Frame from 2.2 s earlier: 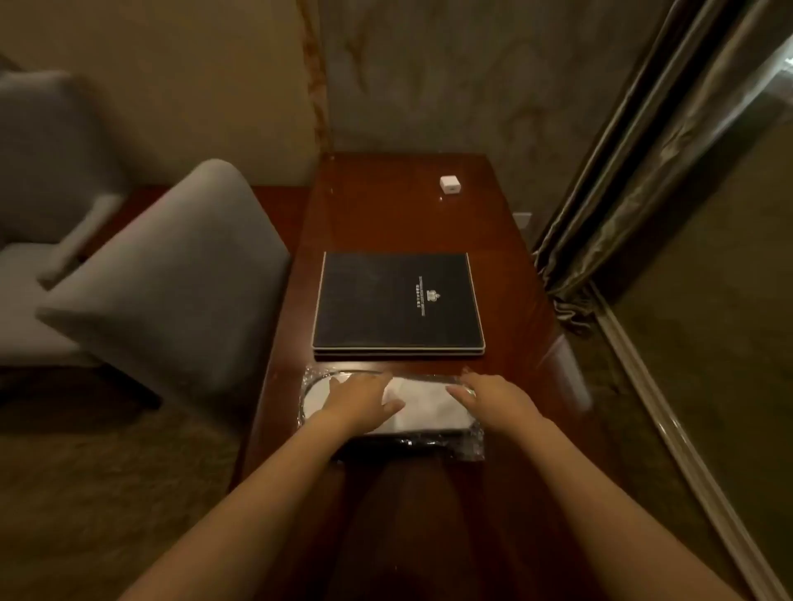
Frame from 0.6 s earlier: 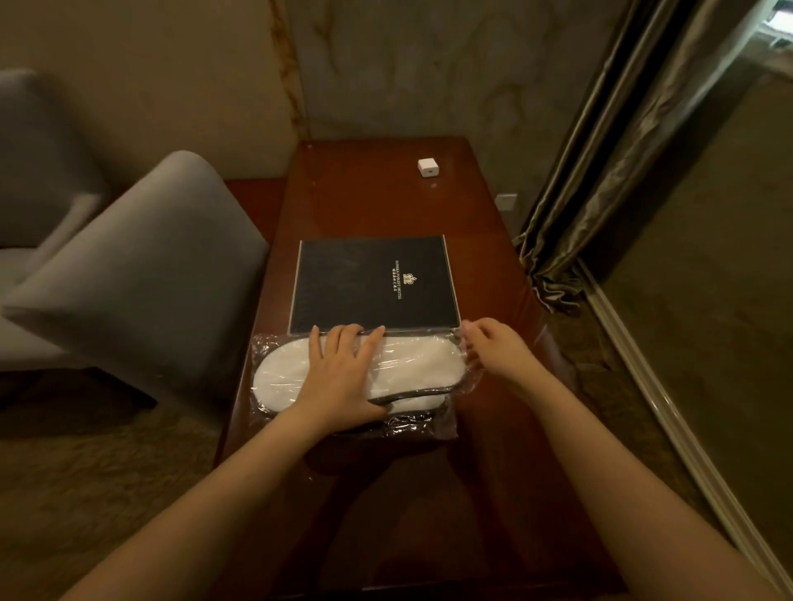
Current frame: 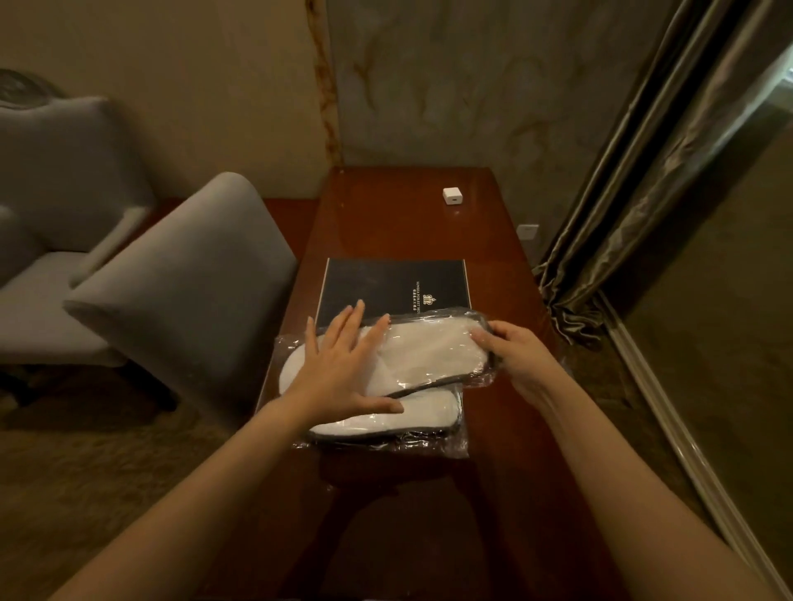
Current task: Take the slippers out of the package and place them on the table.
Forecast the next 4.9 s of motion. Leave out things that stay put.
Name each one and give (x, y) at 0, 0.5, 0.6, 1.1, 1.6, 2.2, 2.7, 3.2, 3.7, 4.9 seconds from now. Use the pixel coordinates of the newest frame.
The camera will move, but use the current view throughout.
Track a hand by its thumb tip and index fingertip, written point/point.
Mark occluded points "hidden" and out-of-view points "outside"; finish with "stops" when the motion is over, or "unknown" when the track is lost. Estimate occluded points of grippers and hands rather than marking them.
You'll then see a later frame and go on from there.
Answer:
pair of white slippers: (387, 357) (406, 366) (439, 359) (504, 335) (468, 337) stops
white slipper with dark trim: (390, 419) (390, 419) (390, 419) (390, 419) (390, 419) (393, 374) (381, 364) (344, 362) (327, 380) (337, 384)
clear plastic slipper bag: (383, 359) (394, 368) (390, 366) (363, 425) (399, 536) stops
clear plastic slipper bag: (390, 429) (390, 429) (390, 429) (390, 429) (390, 429) (391, 386) (380, 383) (353, 363) (353, 358) (350, 382)
left hand: (404, 400)/(382, 309) (362, 361)/(344, 332) (350, 377)/(336, 352) (332, 434)/(335, 419) (350, 473)/(344, 422) (380, 449)/(384, 370) (388, 432)/(388, 366) (382, 394)/(369, 324) (357, 390)/(338, 319) (350, 424)/(351, 346)
right hand: (469, 331)/(462, 334) (485, 334)/(481, 334) (509, 327)/(508, 323) (569, 324)/(580, 324) (516, 357)/(538, 362) (417, 430)/(426, 389) (428, 397)/(440, 375) (445, 353)/(448, 345) (477, 321)/(477, 319) (423, 351)/(410, 330)

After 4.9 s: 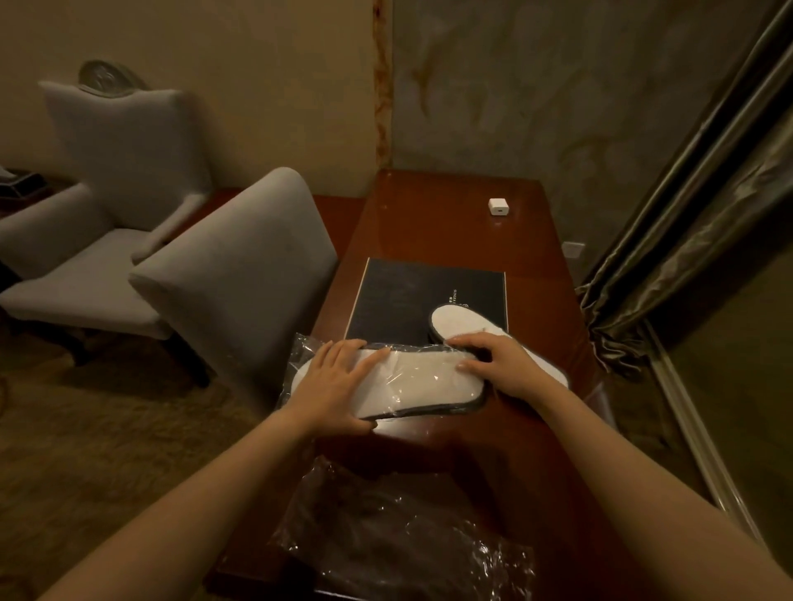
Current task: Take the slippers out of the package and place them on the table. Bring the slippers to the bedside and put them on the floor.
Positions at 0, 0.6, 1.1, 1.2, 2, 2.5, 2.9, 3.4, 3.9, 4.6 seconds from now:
pair of white slippers: (486, 331) (486, 331) (486, 331) (486, 331) (486, 331) (486, 331) (497, 345) (497, 340) (387, 322) outside
white slipper with dark trim: (390, 383) (513, 403) (505, 432) (504, 432) (547, 419) (499, 361) (462, 371) (441, 366) (335, 379) outside
white slipper with dark trim: hidden hidden hidden hidden hidden hidden hidden (442, 422) (335, 436) outside
clear plastic slipper bag: (382, 382) (346, 413) (340, 422) (349, 425) (349, 425) (349, 425) (349, 425) (349, 425) (349, 425) hidden
left hand: (376, 423)/(385, 346) (332, 446)/(351, 390) (394, 455)/(404, 389) (412, 454)/(422, 390) (491, 434)/(470, 354) (480, 360)/(460, 349) (441, 363)/(428, 352) (416, 354)/(406, 347) (300, 367)/(281, 345) outside
right hand: (457, 361)/(445, 338) (579, 395)/(568, 377) (576, 441)/(569, 421) (570, 435)/(569, 414) (545, 463)/(558, 395) (488, 397)/(526, 346) (503, 372)/(521, 341) (493, 378)/(520, 328) (375, 369)/(404, 294) outside

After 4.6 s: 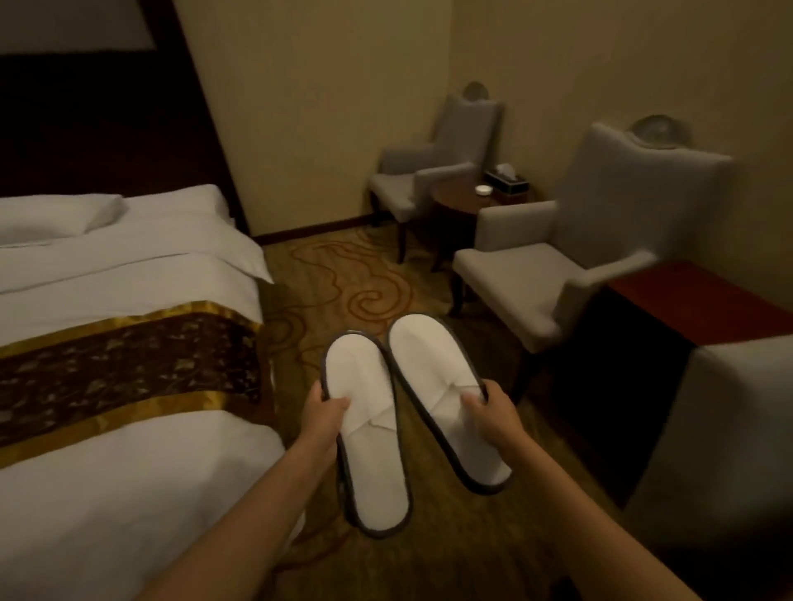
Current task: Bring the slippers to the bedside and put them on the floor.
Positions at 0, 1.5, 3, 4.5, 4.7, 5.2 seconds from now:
pair of white slippers: (447, 397) (296, 274) (293, 369) hidden hidden hidden
white slipper with dark trim: (368, 429) (290, 304) (317, 398) (186, 377) (108, 456) outside
white slipper with dark trim: (346, 483) (307, 313) (334, 402) (183, 345) (122, 404) hidden
left hand: (347, 399)/(332, 374) (275, 304)/(261, 313) (305, 402)/(293, 409) (162, 386)/(163, 403) (71, 485)/(92, 501) outside
right hand: (465, 390)/(474, 384) (297, 269)/(296, 271) (291, 381)/(286, 386) (118, 349)/(100, 368) (25, 427)/outside outside

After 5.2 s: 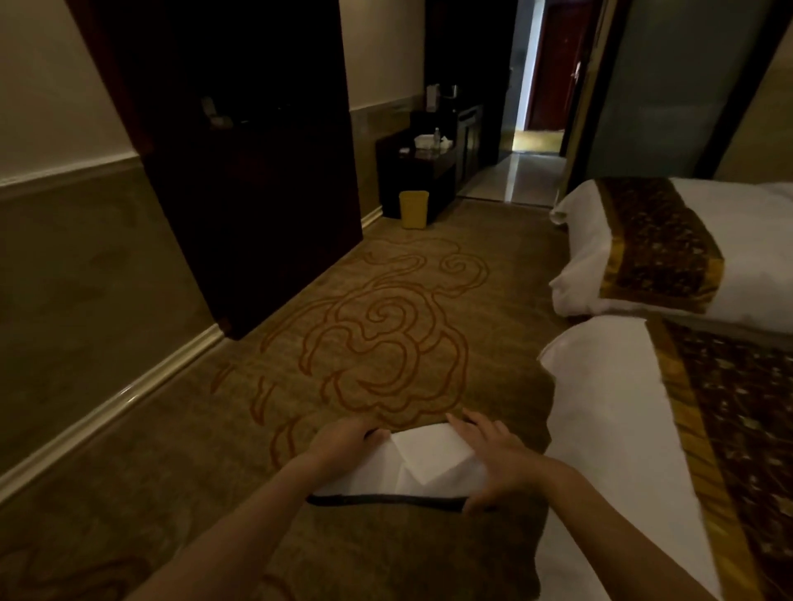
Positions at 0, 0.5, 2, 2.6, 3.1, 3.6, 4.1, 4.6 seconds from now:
white slipper with dark trim: (403, 463) (453, 286) (683, 244) (776, 288) (770, 378) (776, 419) (777, 419) (783, 415)
left hand: (384, 428)/(380, 444) (445, 299)/(454, 268) (669, 242)/(699, 241) (762, 284)/outside (756, 371)/(791, 379) (759, 415)/outside (759, 417)/outside (780, 418)/(787, 414)
right hand: (460, 510)/(445, 414) (482, 307)/(481, 267) (679, 254)/(710, 249) (765, 295)/outside (756, 387)/outside (758, 430)/outside (772, 423)/outside outside

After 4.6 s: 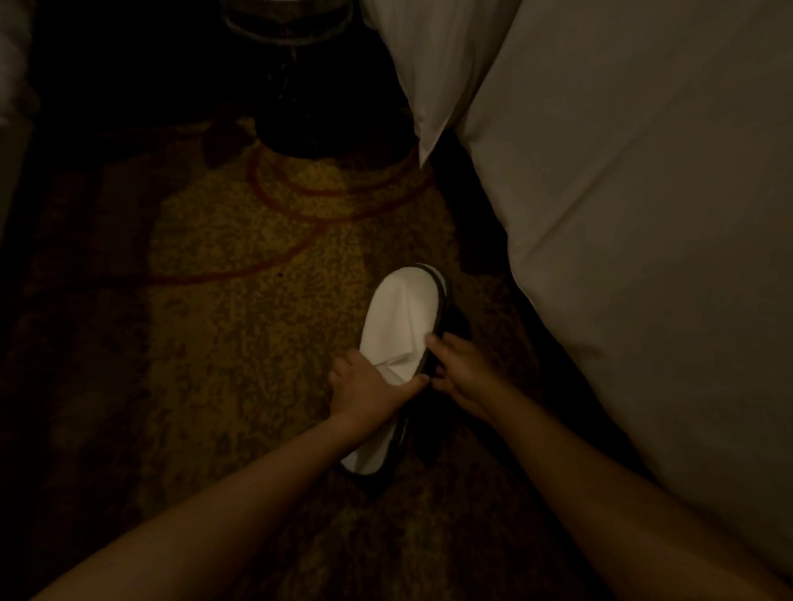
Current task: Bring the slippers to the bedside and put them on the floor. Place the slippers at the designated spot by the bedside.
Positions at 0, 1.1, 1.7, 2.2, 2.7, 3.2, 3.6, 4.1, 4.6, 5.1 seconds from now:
white slipper with dark trim: (392, 362) (401, 411) (412, 419) (424, 428) (440, 433) (436, 432) stops
white slipper with dark trim: (435, 341) (444, 319) (444, 338) (437, 337) (403, 333) (402, 334) (402, 334) (402, 330) (410, 321) (410, 321)
left hand: (425, 375)/(354, 348) (396, 419)/(373, 413) (380, 417)/(383, 359) (387, 464)/(392, 367) (418, 478)/(393, 386) (421, 478)/(382, 385) (425, 485)/(382, 388) (353, 356)/(322, 331) (336, 355)/(309, 321) unknown
right hand: (424, 335)/(417, 331) (433, 334)/(428, 315) (427, 371)/(429, 322) (454, 367)/(462, 302) (426, 354)/(425, 289) (519, 364)/(515, 372) (520, 380)/(511, 382) (471, 319)/(481, 305) (459, 346)/(478, 320) unknown

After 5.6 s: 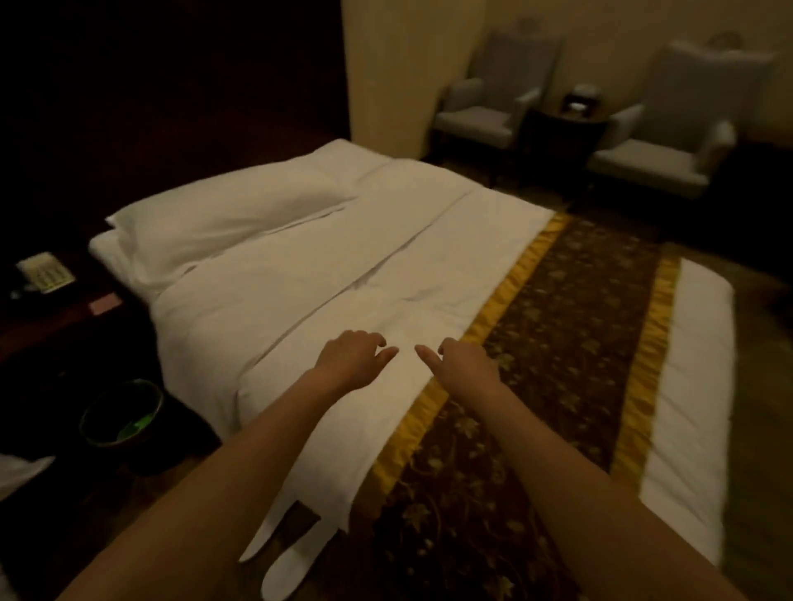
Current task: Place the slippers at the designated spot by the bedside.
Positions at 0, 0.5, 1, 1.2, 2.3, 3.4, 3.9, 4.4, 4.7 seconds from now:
left hand: (396, 347)/(381, 340) (766, 445)/(714, 439) outside outside outside (713, 148)/(695, 151) (636, 150)/(624, 157) (592, 165)/(585, 173) (579, 204)/(574, 211)
right hand: (417, 342)/(442, 356) outside outside outside outside (726, 138)/(715, 142) (635, 141)/(623, 145) (583, 155)/(572, 159) (566, 192)/(556, 196)

